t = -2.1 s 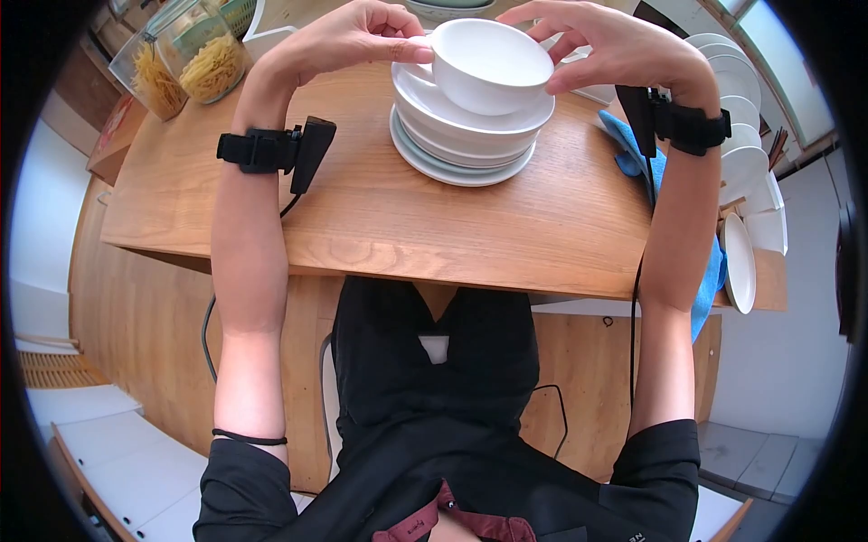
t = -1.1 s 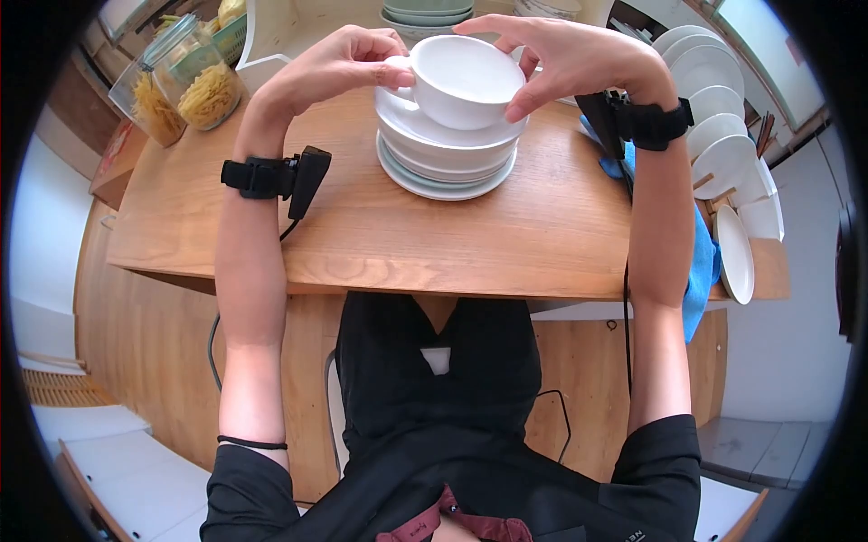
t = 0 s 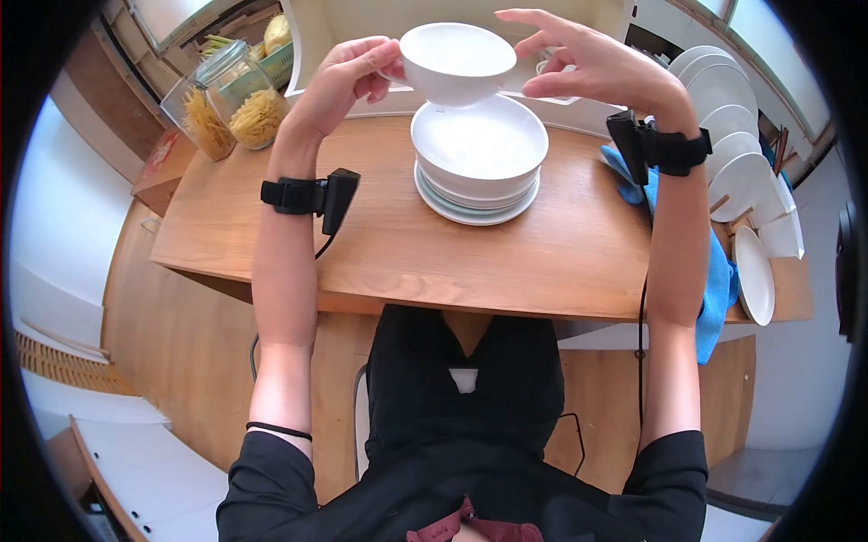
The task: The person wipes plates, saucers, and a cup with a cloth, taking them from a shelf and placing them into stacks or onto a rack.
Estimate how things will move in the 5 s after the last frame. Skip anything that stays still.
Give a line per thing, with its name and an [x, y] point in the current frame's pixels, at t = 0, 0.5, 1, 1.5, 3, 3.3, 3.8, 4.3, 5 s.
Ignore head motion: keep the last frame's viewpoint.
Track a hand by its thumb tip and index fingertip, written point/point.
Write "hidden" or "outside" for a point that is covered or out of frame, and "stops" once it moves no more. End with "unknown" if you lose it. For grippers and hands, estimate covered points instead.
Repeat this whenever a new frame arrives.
white cup with handle: [457, 62] [281, 101] [278, 144] [277, 144] [269, 144] stops
shallow white plate: [479, 137] [479, 137] [479, 137] [479, 137] [477, 137] [478, 137] [475, 135] [459, 110] [499, 51]
blue cloth: [637, 187] [637, 187] [637, 187] [637, 187] [637, 187] [637, 187] [637, 187] [637, 187] [533, 128]
left hand: [388, 44]/[402, 63] [235, 107]/[240, 125] [242, 147]/[245, 162] [246, 159]/[255, 170] [448, 120]/[439, 105] [440, 118]/[432, 107] [437, 123]/[417, 120] [433, 65]/[429, 71] [469, 1]/[470, 8]
right hand: [525, 92]/[513, 20] [577, 68]/[564, 10] [597, 63]/[579, 14] [597, 65]/[581, 20] [583, 70]/[571, 33] [608, 71]/[596, 43] [610, 75]/[610, 60] [625, 145]/[638, 140] outside

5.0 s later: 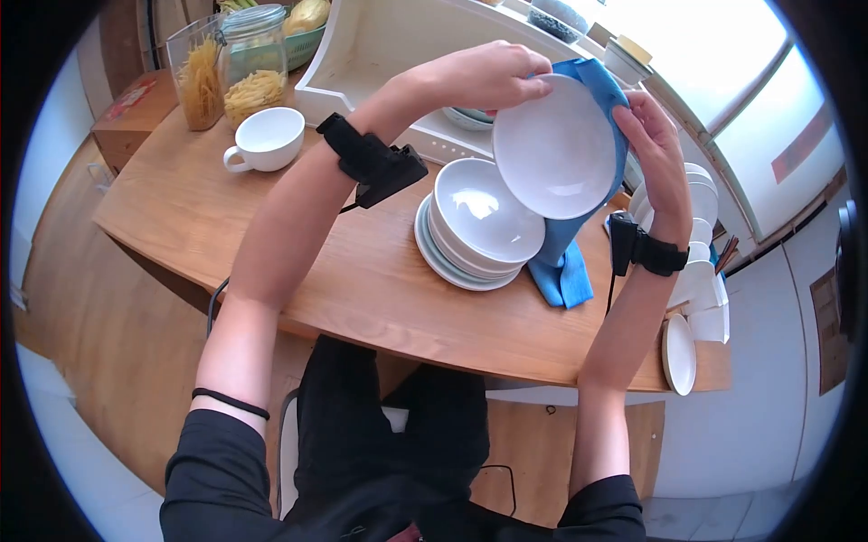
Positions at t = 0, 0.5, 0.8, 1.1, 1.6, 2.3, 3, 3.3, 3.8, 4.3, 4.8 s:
shallow white plate: [555, 146] [547, 103] [567, 82] [570, 123] [554, 151] [572, 85] [567, 131] [567, 116] [543, 76] [584, 76] [543, 73]
blue cloth: [570, 230] [575, 210] [571, 185] [582, 223] [584, 240] [573, 185] [590, 228] [583, 217] [574, 194] [578, 201] [594, 197]
left hand: [551, 90]/[540, 91] [531, 37]/[521, 37] [529, 16]/[525, 13] [558, 86]/[541, 86] [569, 88]/[549, 93] [536, 14]/[532, 17] [563, 74]/[544, 105] [550, 65]/[544, 94] [513, 13]/[521, 26] [589, 81]/[578, 82] [511, 0]/[515, 22]
right hand: [619, 109]/[611, 106] [584, 116]/[576, 111] [601, 101]/[589, 91] [612, 121]/[598, 110] [596, 129]/[582, 121] [605, 99]/[598, 77] [611, 126]/[593, 115] [607, 118]/[591, 105] [565, 115]/[558, 99] [585, 104]/[587, 75] [617, 118]/[611, 91]

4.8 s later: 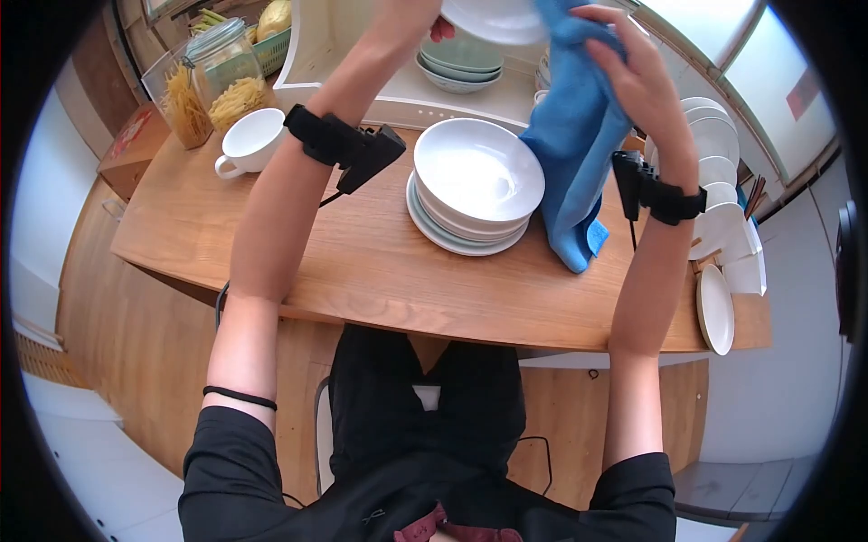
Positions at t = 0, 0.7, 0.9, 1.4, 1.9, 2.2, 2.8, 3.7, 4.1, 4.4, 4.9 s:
shallow white plate: [498, 14] [576, 47] [518, 9] [403, 19] [434, 18] [407, 36] [390, 62] [330, 57] stops
deep white plate: [479, 171] [479, 171] [479, 171] [479, 171] [479, 171] [479, 171] [479, 171] [479, 171] [479, 171] [481, 174] [497, 135]
blue cloth: [575, 133] [557, 164] [560, 119] [659, 136] [665, 150] [677, 156] [673, 153] [671, 153] [673, 150] [663, 135] [591, 136]
left hand: outside outside/[532, 0] outside outside/[353, 20] [370, 22]/[383, 35] [359, 36]/[368, 46] [361, 58]/[361, 64] [355, 33]/[349, 37] [446, 56]/[425, 69] [463, 146]/[426, 134] [488, 78]/[463, 93]
right hand: [593, 45]/[579, 17] [616, 30]/[587, 17] [623, 26]/[594, 11] [764, 79]/[749, 62] [779, 94]/[766, 76] [779, 97]/[761, 69] [777, 93]/[756, 65] [779, 95]/[766, 77] [767, 86]/[755, 71] [738, 65]/[727, 51] [603, 39]/[587, 26]

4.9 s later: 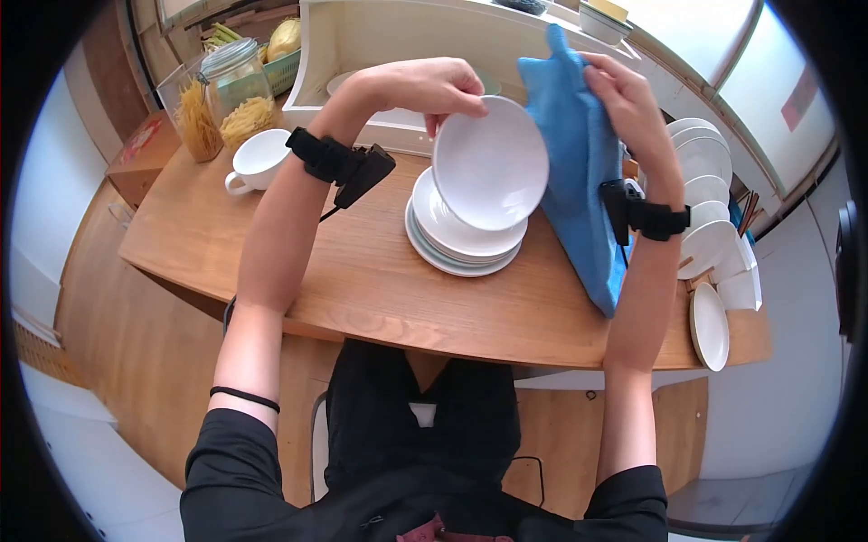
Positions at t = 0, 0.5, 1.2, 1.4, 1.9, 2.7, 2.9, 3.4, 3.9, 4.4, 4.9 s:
deep white plate: [491, 163] [500, 122] [494, 27] [517, 25] [526, 64] [431, 35] [405, 48] [368, 75] [368, 83] stops
blue cloth: [579, 163] [565, 164] [537, 155] [539, 155] [572, 160] [566, 179] [586, 176] stops
left hand: [483, 109]/[460, 122] [499, 61]/[478, 71] outside/[428, 3] outside/[457, 13] [474, 22]/[476, 44] [393, 28]/[396, 41] [370, 49]/[380, 53] [351, 74]/[352, 75] [352, 81]/[349, 83] [360, 80]/[352, 82] [376, 88]/[369, 89]
right hand: [591, 68]/[576, 56] [539, 73]/[534, 46] [561, 48]/[538, 50] [581, 47]/[553, 41] [631, 46]/[608, 32] [561, 99]/[546, 92] [599, 90]/[586, 80] stops

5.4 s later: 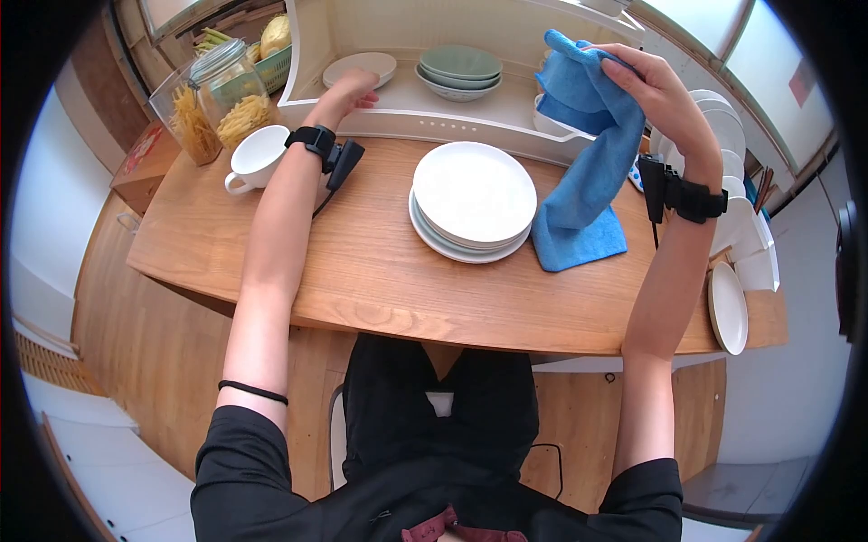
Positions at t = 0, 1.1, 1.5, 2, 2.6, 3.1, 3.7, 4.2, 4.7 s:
white saucer: [475, 192] [473, 193] [468, 180] [473, 162] [454, 82] [480, 114] [464, 107] [469, 110] [452, 90]
blue cloth: [597, 152] [598, 162] [592, 154] [590, 155] [511, 125] [543, 177] [536, 177] [552, 178] [541, 184]
left hand: [377, 75]/[374, 79] [464, 161]/[431, 163] [457, 138]/[433, 147] [449, 125]/[437, 144] [416, 80]/[428, 91] [437, 95]/[445, 110] [425, 92]/[434, 107] [429, 96]/[436, 111] [417, 90]/[425, 101]
right hand: [603, 65]/[589, 55] [600, 71]/[585, 61] [596, 71]/[584, 62] [584, 74]/[571, 66] [478, 102]/[462, 91] [486, 97]/[471, 83] [472, 134]/[453, 125] [499, 98]/[484, 91] [472, 135]/[451, 128]

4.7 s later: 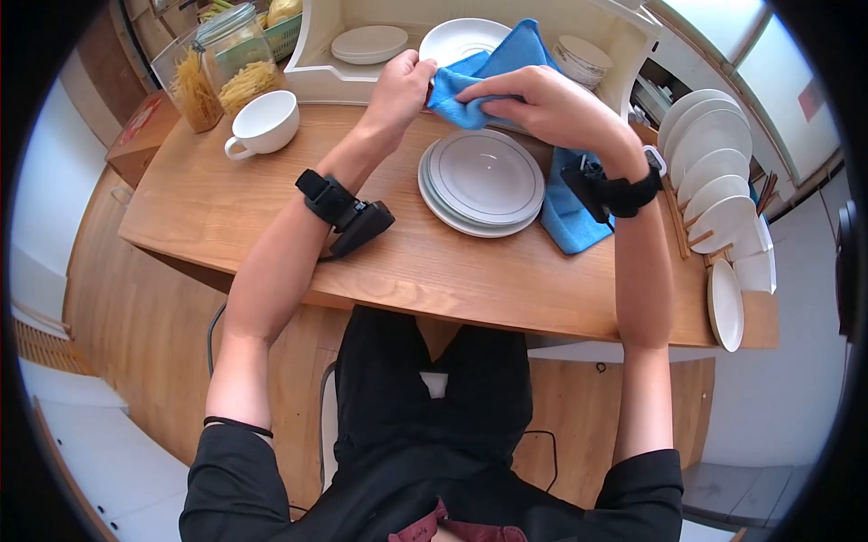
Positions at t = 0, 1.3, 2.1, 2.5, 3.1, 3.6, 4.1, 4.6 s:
white saucer: [472, 61] [497, 59] [516, 87] [436, 29] [370, 28] [372, 35] [367, 41] [367, 41]
blue cloth: [559, 160] [572, 136] [572, 156] [553, 126] [604, 108] [612, 114] [615, 112] [620, 118]
left hand: [435, 59]/[441, 71] [449, 60]/[458, 71] [478, 91]/[486, 112] [415, 54]/[439, 64] [375, 31]/[388, 24] [376, 37]/[390, 39] [389, 30]/[398, 45] [463, 160]/[413, 161]
right hand: [492, 106]/[471, 97] [561, 23]/[536, 13] [549, 44]/[529, 34] [533, 53]/[514, 47] [632, 27]/[611, 15] [644, 29]/[627, 16] [650, 29]/[633, 14] [653, 33]/[639, 20]

